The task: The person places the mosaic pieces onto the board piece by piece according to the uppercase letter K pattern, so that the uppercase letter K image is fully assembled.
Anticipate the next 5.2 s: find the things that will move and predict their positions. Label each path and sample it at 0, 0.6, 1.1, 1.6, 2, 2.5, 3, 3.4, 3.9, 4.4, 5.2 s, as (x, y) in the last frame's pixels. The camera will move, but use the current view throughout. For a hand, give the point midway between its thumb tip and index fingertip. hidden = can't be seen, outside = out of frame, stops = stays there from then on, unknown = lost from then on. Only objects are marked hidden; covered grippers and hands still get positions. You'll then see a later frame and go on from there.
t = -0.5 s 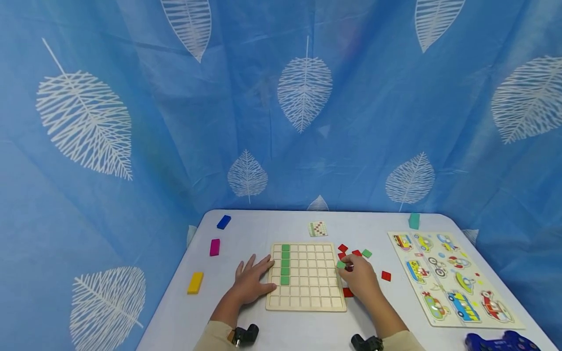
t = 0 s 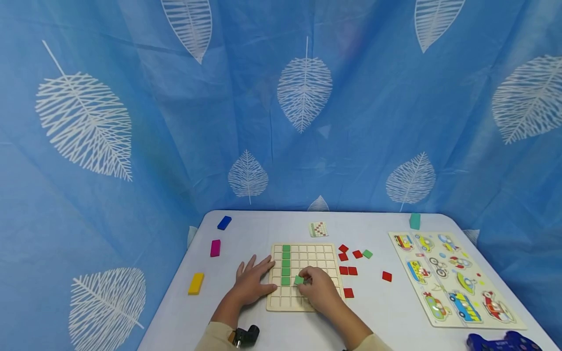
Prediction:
green square tile: (299, 281) (286, 290) stops
green square tile: (367, 253) (367, 253) (367, 253) (367, 253) (367, 253) (367, 253) (367, 253) (368, 254) (368, 255) (367, 255) (305, 279)
right hand: (300, 284) (288, 295) (288, 294) (287, 294) (288, 293) (319, 269) (363, 252) (371, 257) (371, 258) (371, 259) (305, 283)

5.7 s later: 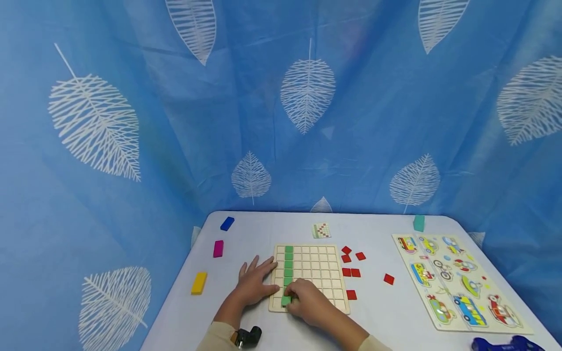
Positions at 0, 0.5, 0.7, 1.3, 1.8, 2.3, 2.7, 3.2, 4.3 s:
right hand: (286, 305) (286, 309) (287, 309) (288, 307) (288, 307) (288, 303) (309, 279) (351, 268) (356, 275)

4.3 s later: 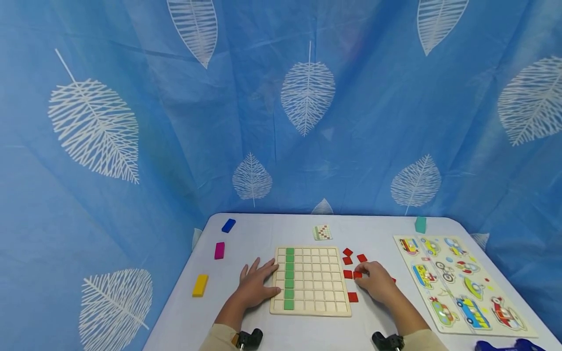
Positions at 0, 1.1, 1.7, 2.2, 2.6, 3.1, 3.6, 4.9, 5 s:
red square tile: (357, 275) (304, 276) (299, 275) stops
red square tile: (348, 274) (348, 274) (348, 274) (348, 274) (348, 274) (348, 274) (348, 274) (340, 263) (333, 262)
right hand: (357, 278) (303, 280) (298, 279) (299, 277) (299, 277) (315, 268) (347, 266) (339, 266) (332, 265)

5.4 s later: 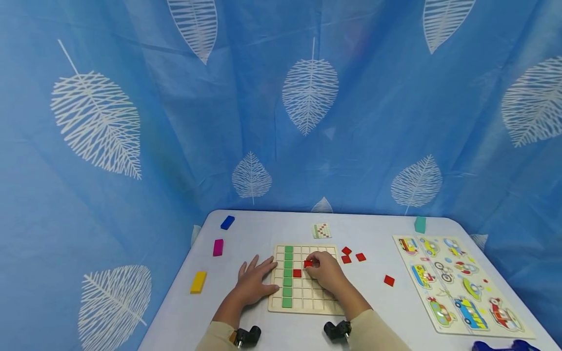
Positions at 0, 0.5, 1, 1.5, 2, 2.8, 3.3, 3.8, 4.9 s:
red square tile: (346, 251) (346, 251) (346, 251) (346, 251) (346, 250) (346, 249) (346, 250) (330, 246) (315, 257)
right hand: (308, 266) (306, 268) (307, 267) (306, 267) (335, 251) (350, 252) (351, 254) (331, 249) (316, 258)

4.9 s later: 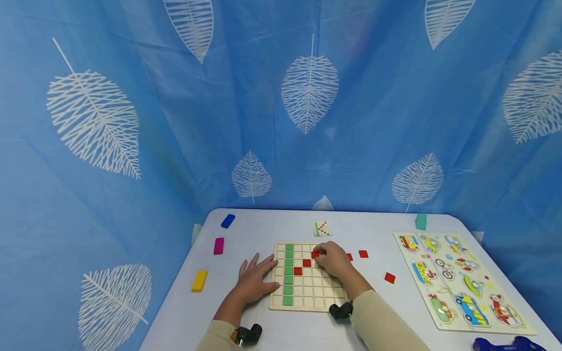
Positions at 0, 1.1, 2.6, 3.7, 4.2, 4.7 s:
red square tile: (350, 256) (348, 256) (351, 251) (323, 247) stops
right hand: (317, 256) (348, 255) (350, 255) (323, 250) stops

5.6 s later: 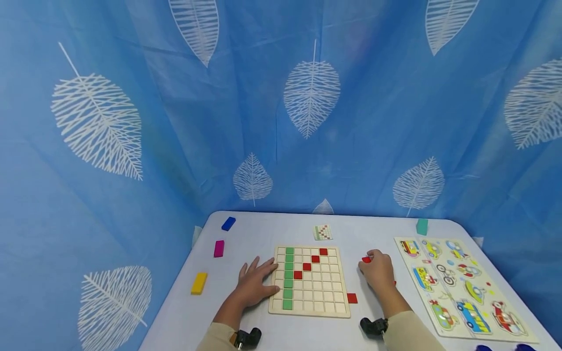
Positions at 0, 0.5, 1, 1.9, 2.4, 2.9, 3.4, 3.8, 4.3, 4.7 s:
red square tile: (366, 259) (367, 259) (368, 260) (318, 269) (307, 282) stops
right hand: (368, 260) (369, 262) (370, 262) (318, 273) (309, 286) (308, 289) (306, 289) (306, 288) (314, 282) (342, 283)

